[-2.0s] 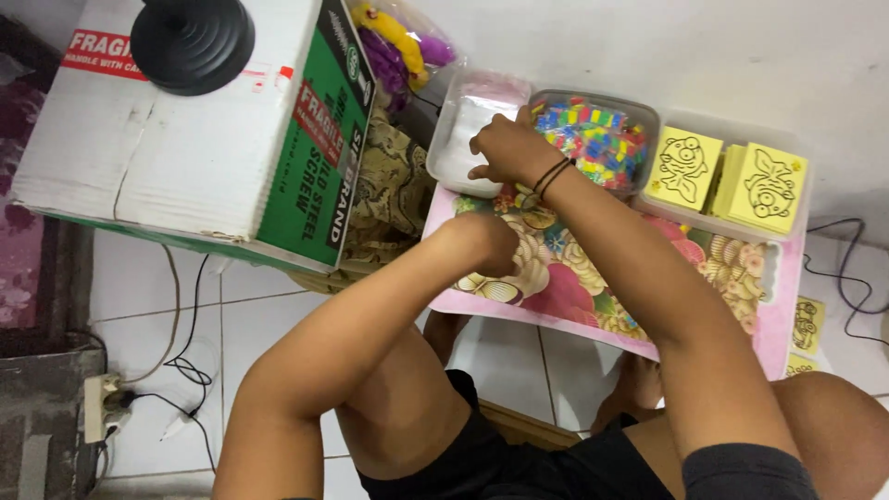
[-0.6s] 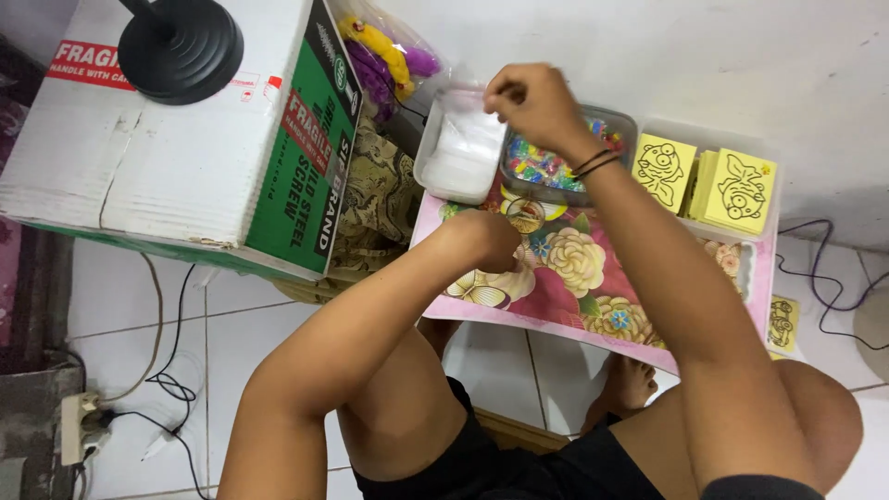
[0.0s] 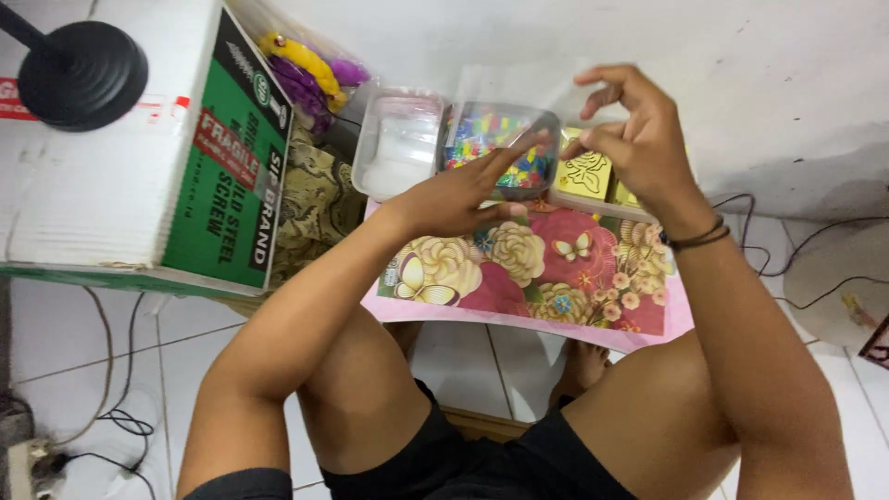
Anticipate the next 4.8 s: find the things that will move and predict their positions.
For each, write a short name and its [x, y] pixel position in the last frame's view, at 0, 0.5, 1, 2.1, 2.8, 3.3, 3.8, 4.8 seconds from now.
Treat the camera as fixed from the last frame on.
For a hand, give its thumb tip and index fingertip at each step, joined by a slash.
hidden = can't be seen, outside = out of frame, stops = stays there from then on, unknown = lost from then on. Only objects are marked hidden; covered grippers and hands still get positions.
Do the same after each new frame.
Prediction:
clear plastic bag: [517, 108] [502, 150] [517, 168] [551, 157] [538, 162] [537, 190] [540, 184] [539, 178]
left hand: [525, 213]/[538, 139] [496, 128]/[508, 110] [511, 171]/[508, 171] [517, 188]/[504, 184] [541, 241]/[529, 185] [519, 223]/[525, 217] [514, 194]/[502, 188] [507, 194]/[493, 186]
right hand: [591, 134]/[581, 78] [552, 208]/[536, 191] [561, 186]/[569, 191] [629, 130]/[636, 114] [580, 174]/[569, 167] [573, 189]/[565, 196] [602, 157]/[585, 175] [642, 188]/[640, 160]

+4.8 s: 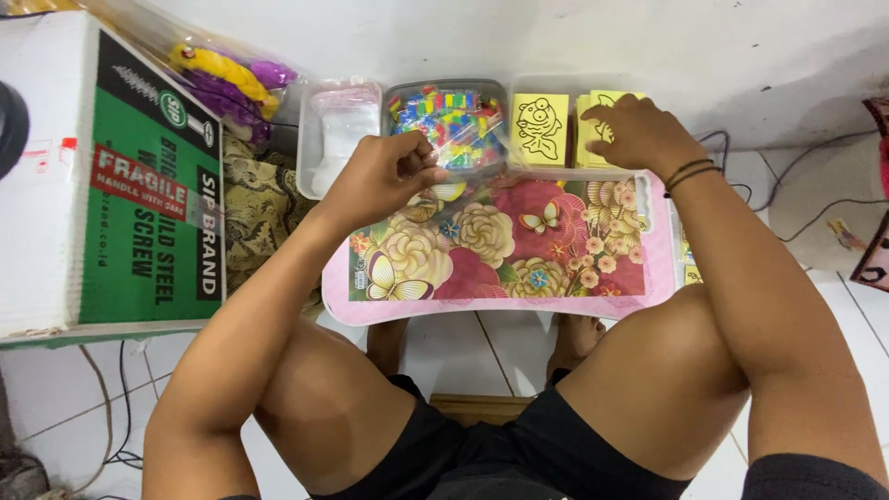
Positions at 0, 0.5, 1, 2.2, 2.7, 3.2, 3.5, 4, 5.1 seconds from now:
clear plastic bag: [472, 156] [479, 157] [481, 160] [469, 154] [465, 153] [466, 153] [465, 153] [468, 162] [475, 175]
yellow card with fish drawing: [606, 128] [606, 128] [615, 128] [556, 99] [514, 101] [530, 131] [490, 153] [505, 147] [467, 188]
right hand: [594, 146]/[589, 117] [591, 158]/[588, 117] [602, 148]/[587, 121] [619, 74]/[594, 62] [599, 83]/[595, 62] [581, 90]/[580, 78] [563, 144]/[550, 66] [573, 102]/[571, 82] [544, 140]/[539, 128]

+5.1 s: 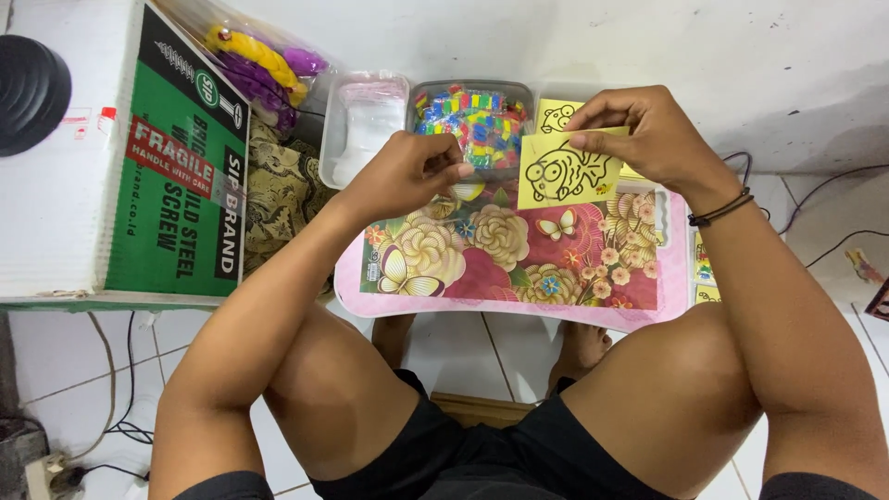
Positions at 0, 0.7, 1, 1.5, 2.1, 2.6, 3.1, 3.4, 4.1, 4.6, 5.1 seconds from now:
clear plastic bag: [503, 174] [524, 181] [529, 179] [526, 168] [524, 152] [528, 142] [530, 139] [528, 141] [524, 153] [522, 160] [523, 166]
yellow card with fish drawing: [571, 168] [545, 182] [548, 184] [537, 164] [527, 154] [528, 146] [525, 143] [526, 146] [513, 163] [513, 167] [512, 176]
left hand: [469, 172]/[453, 177] [487, 193]/[476, 196] [493, 193]/[478, 201] [485, 177]/[474, 186] [481, 173]/[465, 182] [479, 174]/[469, 152] [478, 171]/[463, 159] [481, 174]/[467, 162] [481, 171]/[469, 163] [485, 170]/[472, 162] [491, 175]/[478, 168]
right hand: [575, 144]/[570, 132] [555, 148]/[547, 125] [549, 142]/[547, 117] [551, 161]/[568, 65] [564, 145]/[578, 57] [588, 124]/[589, 51] [591, 118]/[599, 44] [583, 127]/[608, 35] [583, 127]/[589, 54] [573, 137]/[585, 58] [558, 148]/[567, 71]

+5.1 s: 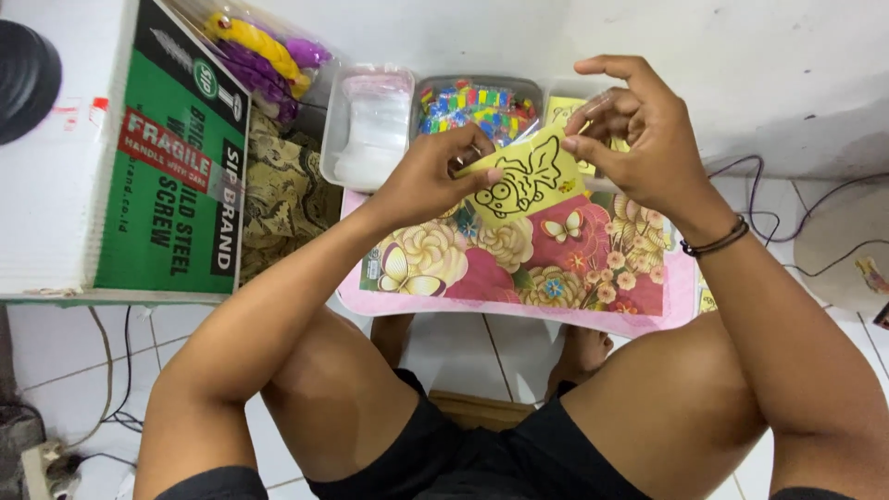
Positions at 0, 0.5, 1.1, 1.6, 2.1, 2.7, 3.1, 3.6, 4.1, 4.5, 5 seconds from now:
clear plastic bag: [532, 167] [526, 163] [523, 169] [522, 165] [519, 169] [515, 169] [515, 163] [493, 131] [449, 122] [441, 119] [446, 133]
yellow card with fish drawing: [521, 176] [509, 171] [506, 178] [505, 174] [501, 178] [498, 177] [495, 173] [472, 141] [429, 142] [424, 139] [429, 149]
left hand: [499, 175]/[486, 167] [495, 171]/[486, 158] [494, 174]/[481, 161] [491, 171]/[483, 157] [482, 154]/[478, 161] [480, 165]/[472, 159] [477, 160]/[467, 157] [451, 139]/[443, 139] [408, 132]/[401, 135] [402, 130]/[395, 132] [410, 136]/[401, 141]
right hand: [568, 149]/[581, 69] [577, 152]/[580, 57] [577, 150]/[581, 51] [580, 146]/[585, 48] [573, 149]/[574, 62] [586, 135]/[591, 53] [590, 125]/[599, 51] [586, 128]/[594, 52] [550, 140]/[543, 80] [522, 157]/[518, 139] [510, 164]/[516, 152]

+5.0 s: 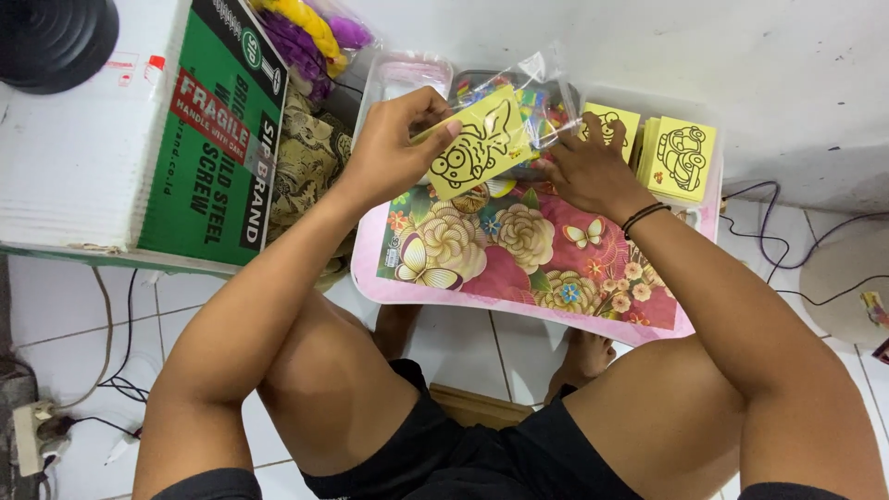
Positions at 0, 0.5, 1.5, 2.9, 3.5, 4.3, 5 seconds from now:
clear plastic bag: [495, 128] [499, 141] [521, 170] [539, 168] [556, 180] [577, 169] [571, 179]
yellow card with fish drawing: [475, 142] [473, 151] [498, 178] [509, 166] [530, 176] [557, 167] [553, 178]
strip of small colour packets: [553, 136] [552, 131] [580, 142] [550, 144] [537, 157] [547, 142] [531, 148]
left hand: [458, 127]/[447, 131] [456, 138]/[453, 133] [484, 160]/[478, 159] [483, 131]/[496, 140] [513, 153]/[521, 152] [518, 154]/[534, 159] [506, 168]/[519, 176]
right hand: [542, 165]/[548, 154] [575, 133]/[574, 111] [607, 140]/[619, 76] [565, 146]/[576, 123] [559, 158]/[574, 163] [583, 146]/[592, 142] [564, 147]/[573, 149]

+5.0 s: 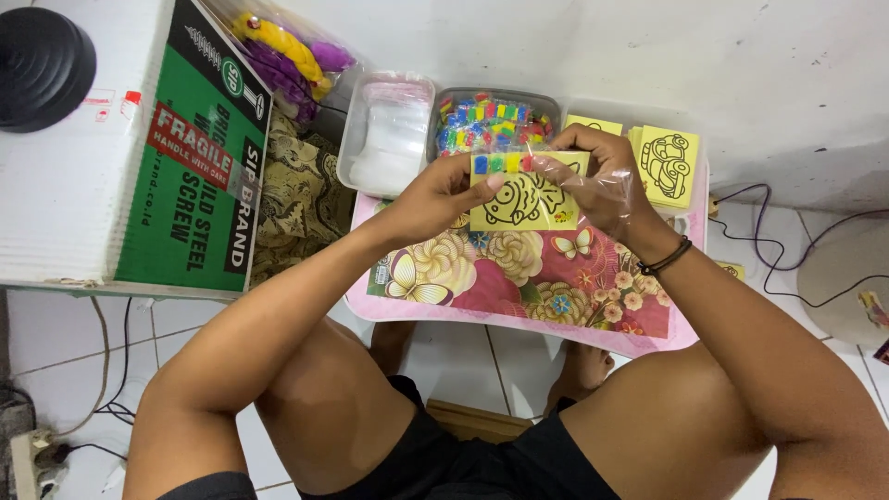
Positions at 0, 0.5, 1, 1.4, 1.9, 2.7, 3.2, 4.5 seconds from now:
clear plastic bag: [545, 190] [515, 170] [494, 158] [505, 159] [505, 162] [519, 152] [524, 148] [522, 161]
yellow card with fish drawing: [526, 190] [496, 169] [478, 157] [483, 159] [483, 162] [496, 154] [503, 148] [498, 160]
strip of small colour packets: [504, 162] [478, 141] [462, 135] [464, 137] [466, 139] [475, 128] [482, 120] [481, 131]
left hand: [481, 182]/[496, 189] [460, 151]/[472, 153] [447, 141]/[459, 153] [450, 142]/[461, 156] [450, 146]/[459, 161] [464, 138]/[477, 158] [474, 131]/[476, 150] [473, 143]/[478, 157]
right hand: [534, 160]/[543, 162] [526, 160]/[532, 160] [503, 211]/[500, 198] [487, 234]/[467, 214] [480, 223]/[471, 222] [470, 195]/[485, 197] [495, 186]/[494, 169] [493, 175]/[486, 153]

